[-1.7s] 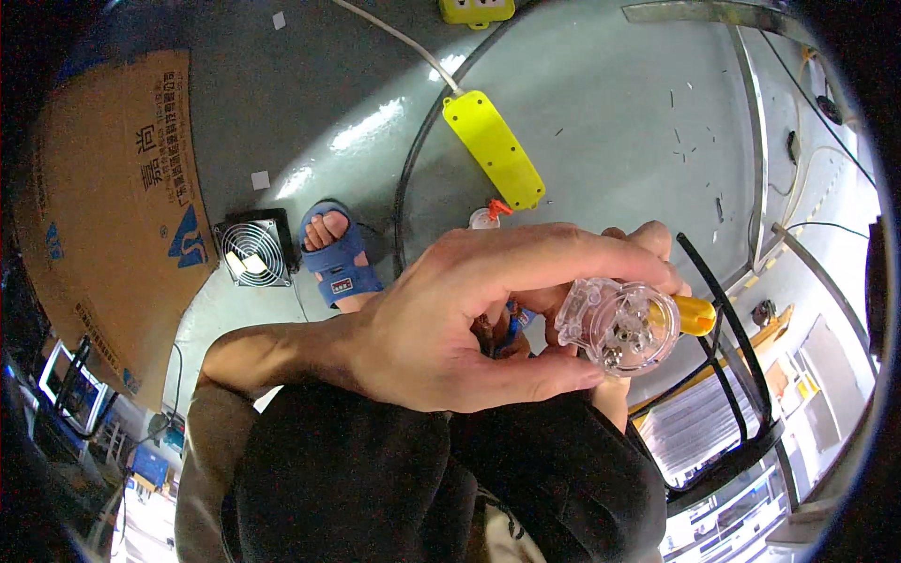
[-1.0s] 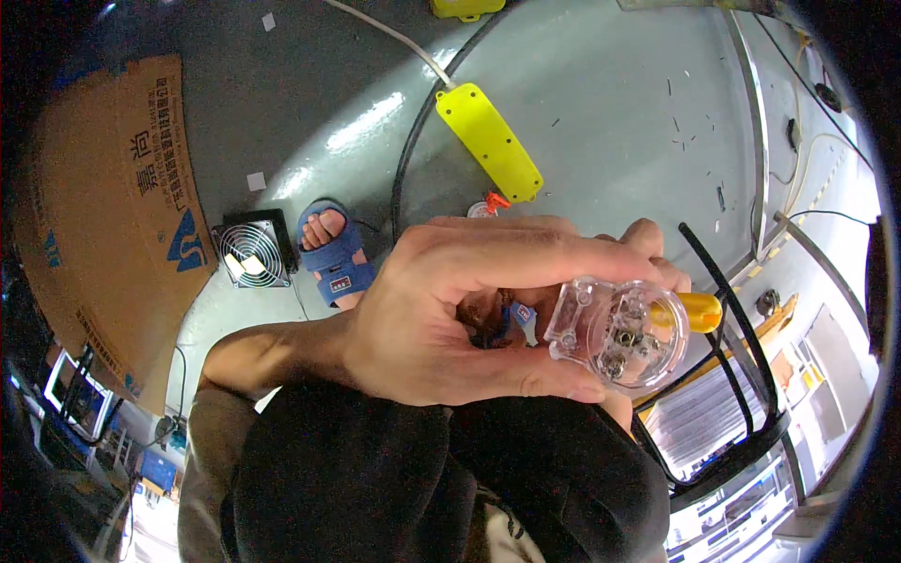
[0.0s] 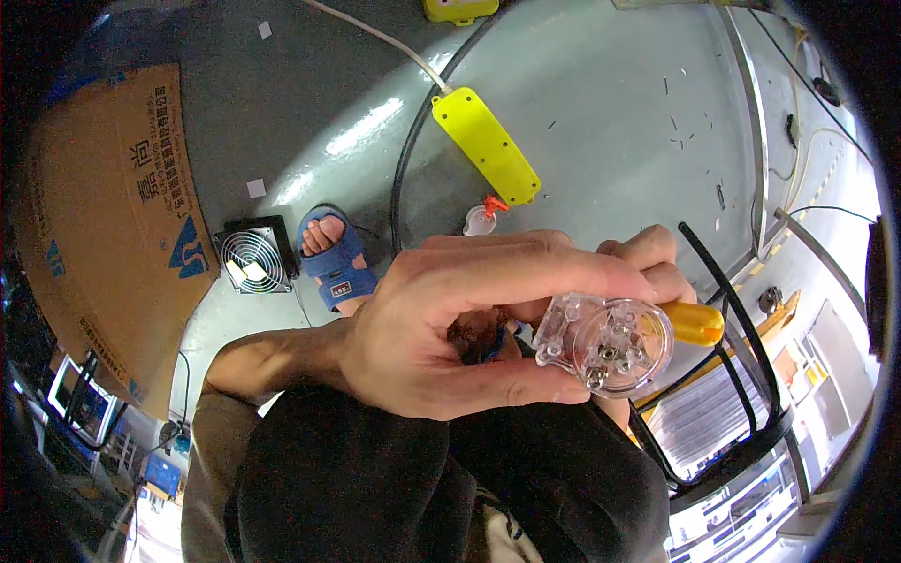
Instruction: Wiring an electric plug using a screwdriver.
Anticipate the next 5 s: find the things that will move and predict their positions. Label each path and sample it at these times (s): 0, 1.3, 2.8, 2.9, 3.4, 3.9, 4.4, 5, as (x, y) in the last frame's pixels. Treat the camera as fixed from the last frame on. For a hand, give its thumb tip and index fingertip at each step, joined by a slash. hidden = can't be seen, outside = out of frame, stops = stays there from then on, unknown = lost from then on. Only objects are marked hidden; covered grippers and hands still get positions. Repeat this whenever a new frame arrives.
clear plastic electric plug: (610, 345) (618, 339) (620, 333) (617, 332) (619, 328) (615, 334) (612, 338) (640, 319)
yellow-handled screwdriver: (688, 322) (684, 236) (720, 350) (718, 351) (711, 363) (702, 368) (695, 388) (698, 395)
black cable with colored wire ends: (400, 169) (382, 180) (376, 185) (375, 185) (371, 186) (374, 185) (374, 184) (383, 177)
small metal terminal clamp: hidden hidden (676, 317) (671, 314) (667, 310) (650, 319) (624, 341) (618, 350)
left hand: (576, 403)/(622, 279) (585, 377)/(648, 272) (587, 357)/(640, 256) (583, 355)/(643, 255) (579, 358)/(638, 264) (589, 342)/(639, 285) (593, 353)/(618, 317) (585, 354)/(601, 320)
right hand: (588, 312)/(602, 298) (663, 228)/(640, 224) (666, 330)/(682, 308) (660, 330)/(681, 309) (637, 329)/(677, 317) (619, 326)/(656, 313) (592, 348)/(631, 337) (611, 376)/(659, 313)

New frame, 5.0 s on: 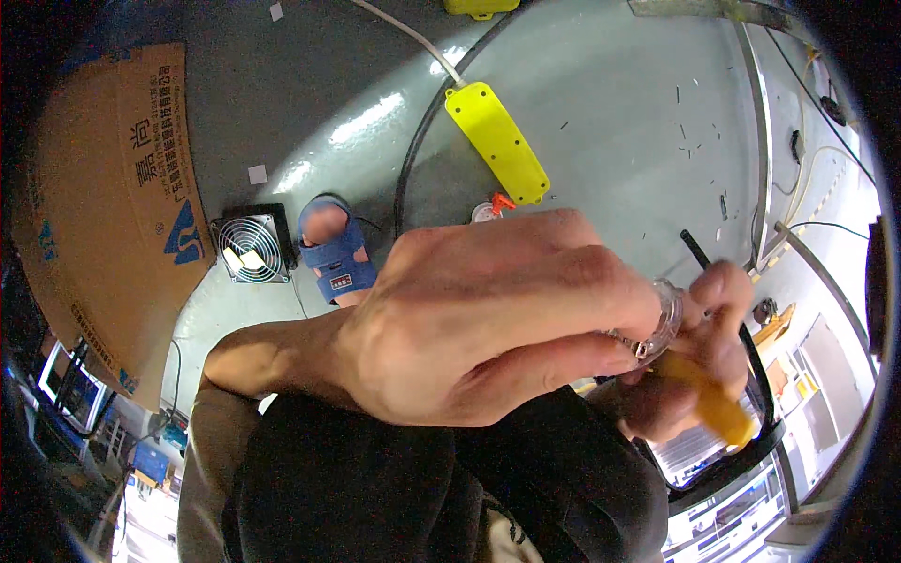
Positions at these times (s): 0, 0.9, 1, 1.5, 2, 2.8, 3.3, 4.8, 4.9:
clear plastic electric plug: (657, 324) (638, 351) (637, 349) (636, 342) (624, 355) (620, 362) (618, 360) (603, 348) (603, 352)
yellow-handled screwdriver: (708, 400) (702, 346) (702, 343) (703, 332) (694, 335) (689, 335) (689, 334) (676, 354) (677, 359)
black cable with colored wire ends: (405, 166) (418, 158) (414, 158) (400, 161) (405, 160) (410, 164) (411, 164) (425, 158) (426, 158)
small metal terminal clamp: (633, 353) (624, 366) (626, 361) (634, 313) (646, 339) hidden hidden (609, 344) (610, 349)
left hand: (601, 356)/(621, 324) (598, 385)/(599, 344) (600, 379)/(605, 339) (597, 333)/(616, 293) (607, 338)/(640, 301) (604, 349)/(629, 318) (611, 351)/(628, 331) (596, 348)/(603, 307) (595, 367)/(617, 305)
right hand: (624, 379)/(673, 319) (619, 328)/(627, 311) (619, 332)/(625, 315) (629, 318)/(624, 316) (608, 328)/(612, 314) (619, 328)/(621, 318) (615, 327)/(621, 313) (604, 319)/(609, 302) (602, 322)/(613, 308)

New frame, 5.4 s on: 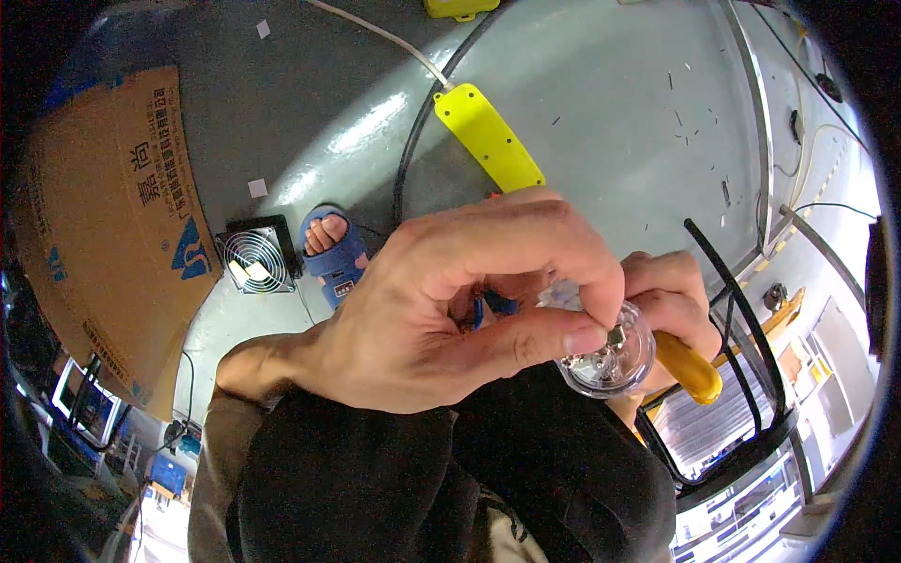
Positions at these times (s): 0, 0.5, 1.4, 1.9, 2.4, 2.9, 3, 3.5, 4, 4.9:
clear plastic electric plug: (602, 346) (592, 331) (611, 323) (580, 316) (600, 337) (594, 334) (595, 332) (594, 322) (592, 316) (630, 344)
yellow-handled screwdriver: (684, 366) (669, 375) (657, 380) (668, 346) (691, 352) (686, 351) (683, 345) (680, 339) (668, 335) (688, 295)
black cable with colored wire ends: (404, 169) (391, 172) (380, 170) (376, 172) (387, 170) (383, 170) (384, 172) (385, 168) (390, 168) (379, 166)
small metal terminal clamp: (615, 336) (596, 324) (584, 313) (576, 307) (606, 319) hidden hidden hidden hidden hidden
left hand: (582, 345)/(589, 310) (558, 349)/(578, 306) (584, 313)/(593, 303) (558, 310)/(558, 300) (568, 338)/(581, 308) (558, 307)/(570, 293) (547, 314)/(555, 301) (583, 334)/(589, 276) (578, 322)/(595, 289) (592, 378)/(662, 279)
right hand: (595, 321)/(610, 308) (608, 319)/(612, 301) (604, 305)/(626, 289) (582, 305)/(599, 293) (605, 322)/(630, 314) (604, 329)/(617, 317) (599, 326)/(612, 313) (606, 323)/(610, 305) (589, 296)/(602, 275) (603, 293)/(596, 264)

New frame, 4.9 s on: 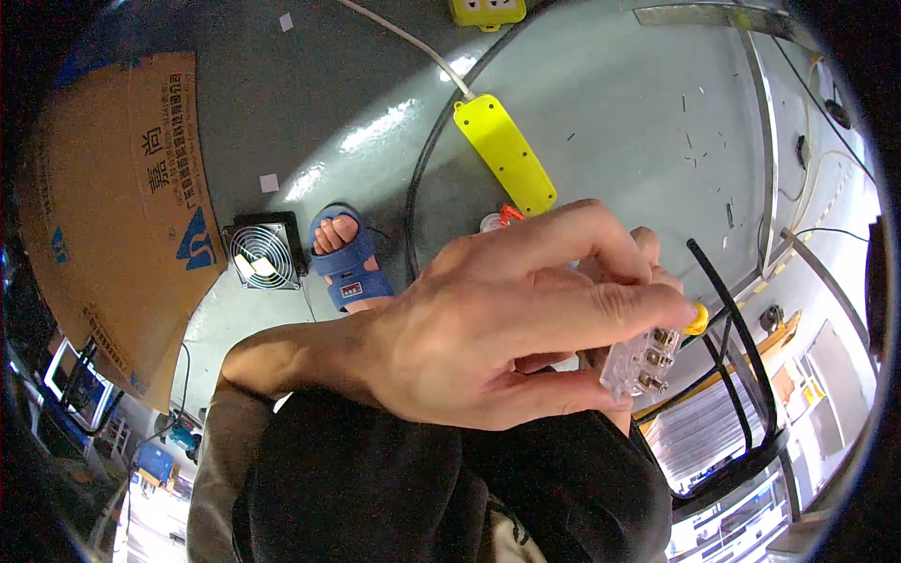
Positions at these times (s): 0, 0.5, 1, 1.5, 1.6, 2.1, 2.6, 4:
clear plastic electric plug: (642, 360) (642, 347) (664, 332) (673, 346) (658, 345) (650, 340) (654, 341) (646, 342)
yellow-handled screwdriver: (694, 318) (717, 356) (702, 386) (705, 401) (701, 400) (706, 384) (706, 383) (700, 394)
black cable with colored wire ends: (415, 175) (391, 179) (387, 181) (403, 169) (410, 170) (420, 166) (421, 171) (421, 162)
left hand: (603, 391)/(675, 303) (596, 353)/(676, 294) (598, 359)/(695, 318) (596, 349)/(661, 262) (593, 333)/(641, 274) (594, 329)/(607, 295) (594, 340)/(605, 303) (603, 330)/(608, 309)
right hand: (616, 311)/(610, 284) (708, 350)/(707, 272) (650, 364)/(665, 290) (666, 385)/(687, 321) (667, 377)/(686, 312) (671, 384)/(676, 299) (680, 387)/(664, 295) (677, 382)/(672, 324)

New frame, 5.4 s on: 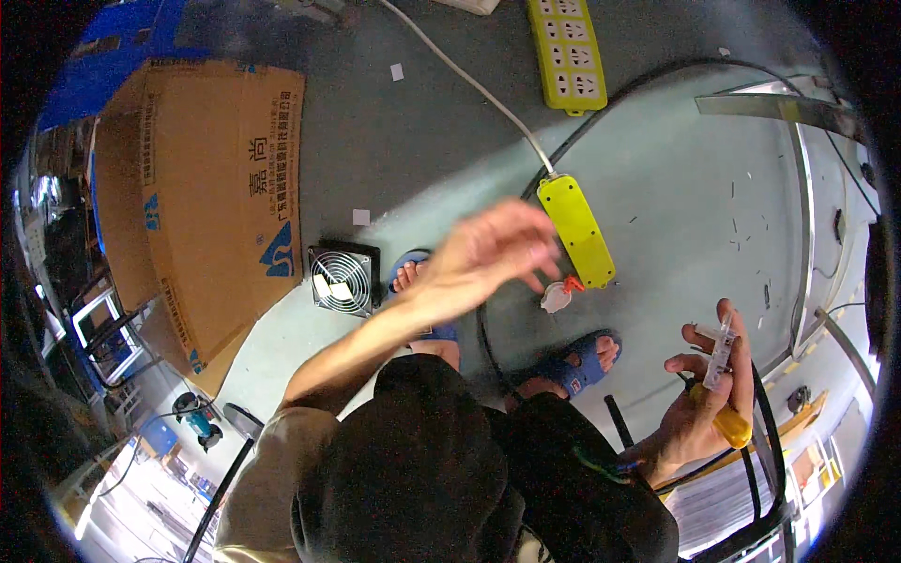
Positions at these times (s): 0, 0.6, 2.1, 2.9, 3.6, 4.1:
clear plastic electric plug: (719, 350) (721, 377) (703, 375) (695, 373) (681, 392) (686, 355)
yellow-handled screwdriver: (724, 419) (741, 453) (711, 463) (696, 475) (692, 488) (704, 454)
left hand: (525, 222)/(536, 210) (503, 114)/(500, 109) (679, 377)/(698, 357) (665, 396)/(678, 369) (675, 412)/(683, 366) (680, 376)/(706, 326)
right hand: (732, 381)/(746, 321) (728, 408)/(759, 350) (661, 402)/(709, 370) (656, 404)/(705, 391) (640, 427)/(693, 420) (659, 388)/(694, 376)

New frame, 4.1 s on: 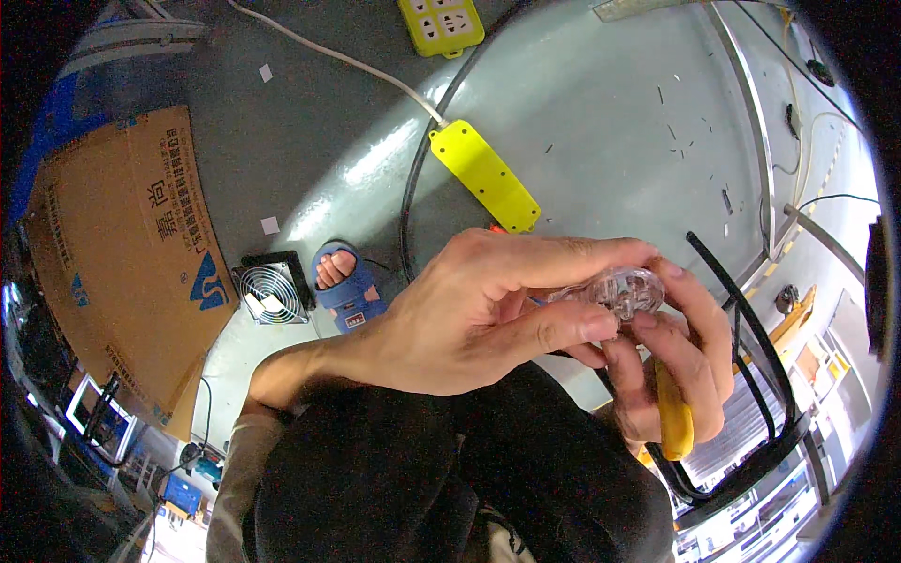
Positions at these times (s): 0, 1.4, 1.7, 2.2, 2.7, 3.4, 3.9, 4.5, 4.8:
clear plastic electric plug: (619, 294) (595, 262) (608, 262) (626, 282) (628, 278) (594, 280) (626, 279) (625, 275) (619, 272)
yellow-handled screwdriver: (673, 411) (657, 340) (733, 375) (703, 375) (691, 362) (651, 340) (659, 391) (668, 384) (668, 371)
small metal terminal clamp: hidden hidden (700, 321) (663, 307) (635, 300) (603, 288) (630, 303) (636, 295) (630, 288)
left hand: (609, 327)/(638, 253) (582, 255)/(612, 237) (591, 258)/(625, 226) (595, 319)/(623, 228) (591, 322)/(627, 237) (580, 320)/(600, 243) (571, 331)/(606, 254) (582, 338)/(613, 244) (582, 335)/(609, 242)
right hand: (597, 339)/(640, 317) (603, 278)/(620, 262) (681, 326)/(706, 309) (636, 312)/(672, 302) (615, 316)/(644, 297) (606, 297)/(621, 284) (623, 321)/(639, 301) (622, 309)/(645, 298) (622, 305)/(638, 291)

